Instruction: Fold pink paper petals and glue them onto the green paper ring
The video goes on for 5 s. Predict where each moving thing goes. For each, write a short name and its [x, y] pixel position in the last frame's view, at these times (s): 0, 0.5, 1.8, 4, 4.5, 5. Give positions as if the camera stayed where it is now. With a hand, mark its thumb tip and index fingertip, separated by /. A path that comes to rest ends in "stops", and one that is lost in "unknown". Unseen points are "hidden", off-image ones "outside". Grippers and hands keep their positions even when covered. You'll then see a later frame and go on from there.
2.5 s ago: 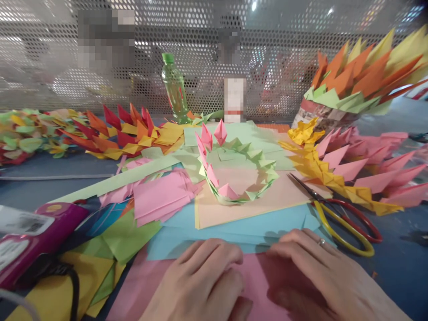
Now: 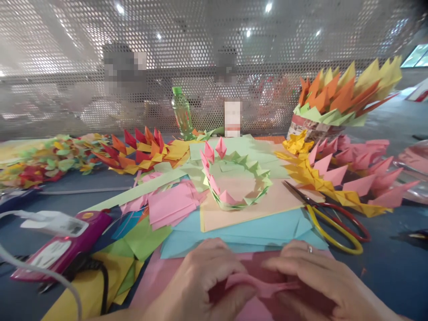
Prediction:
left hand: [250, 285]/[250, 294] [243, 282]/[242, 294] [238, 283]/[239, 290] unknown
right hand: [279, 290]/[267, 273] [272, 284]/[286, 301] [271, 282]/[287, 298] [235, 125]/[237, 122] [236, 126]/[238, 122] [246, 134]/[247, 131]

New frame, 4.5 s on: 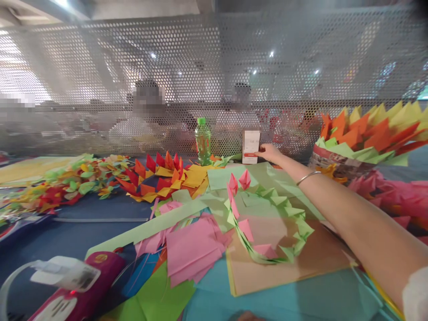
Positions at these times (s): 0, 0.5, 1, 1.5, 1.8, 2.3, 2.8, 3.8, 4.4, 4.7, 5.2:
right hand: [255, 153]/[256, 149] [273, 166]/[272, 162] outside outside outside outside outside outside outside outside outside

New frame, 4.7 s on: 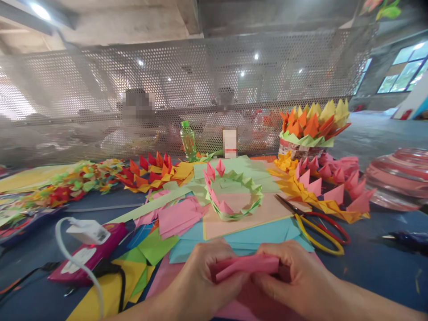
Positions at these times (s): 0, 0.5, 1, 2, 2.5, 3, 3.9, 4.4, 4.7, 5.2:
small pink paper piece: [247, 266] [251, 266] [252, 262] [245, 255] [235, 243] [251, 266] [253, 261] [246, 253] [247, 254] [250, 258]
left hand: [243, 273]/[233, 290] [241, 272]/[234, 290] [243, 275]/[236, 288] [240, 265]/[233, 279] [234, 253]/[229, 263] [244, 276]/[230, 291] [241, 266]/[227, 280] [236, 261]/[219, 274] [230, 256]/[218, 274] [234, 267]/[209, 279]

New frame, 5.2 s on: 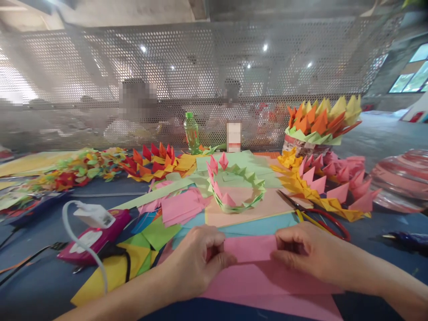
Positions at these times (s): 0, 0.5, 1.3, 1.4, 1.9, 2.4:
small pink paper piece: [250, 249] [265, 282] stops
green paper ring with pink petals: [237, 186] [237, 186] [240, 197] [240, 193] [233, 190] [237, 192]
left hand: [235, 256]/[211, 266] [228, 216]/[220, 214] [226, 187]/[223, 178] [226, 184]/[224, 178] [215, 182]/[211, 179] [217, 175]/[212, 172]
right hand: [270, 251]/[290, 262] [257, 184]/[258, 180] [257, 188]/[258, 183] [258, 186]/[259, 180] [246, 180]/[247, 175] [254, 185]/[254, 178]

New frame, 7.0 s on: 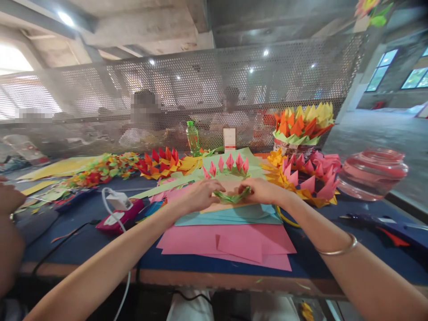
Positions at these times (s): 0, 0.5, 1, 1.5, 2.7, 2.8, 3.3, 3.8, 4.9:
small pink paper piece: [240, 247] [240, 247] [240, 247] [240, 247] [234, 232] [234, 232] [239, 222] stops
left hand: [223, 198]/[224, 192] [222, 193]/[221, 188] [226, 202]/[227, 204] [237, 246]/[233, 237] [230, 240]/[237, 226] [229, 240]/[236, 227] [235, 231]/[231, 227] [223, 226]/[231, 228] [228, 232]/[228, 231]

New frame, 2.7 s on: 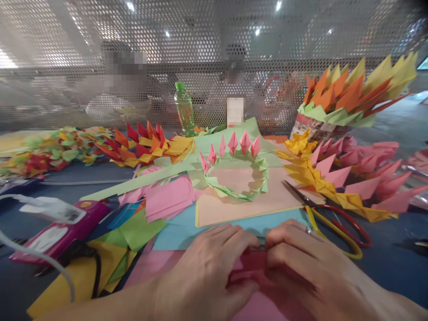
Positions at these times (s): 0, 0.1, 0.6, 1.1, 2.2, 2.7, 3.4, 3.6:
small pink paper piece: [250, 264] [250, 264] [263, 256] [257, 252] [252, 245] stops
left hand: [244, 280]/[259, 261] [244, 280]/[257, 262] [260, 281]/[254, 275] [234, 261]/[249, 267] [241, 267]/[242, 268] [242, 252]/[247, 258] [236, 267]/[247, 267] [237, 268]/[246, 268]
right hand: [271, 268]/[272, 274] [272, 268]/[275, 279] [295, 254]/[279, 269] [271, 271]/[268, 284] [267, 314]/[262, 278] [286, 287]/[256, 266] [261, 277]/[263, 282] [261, 264]/[266, 274]

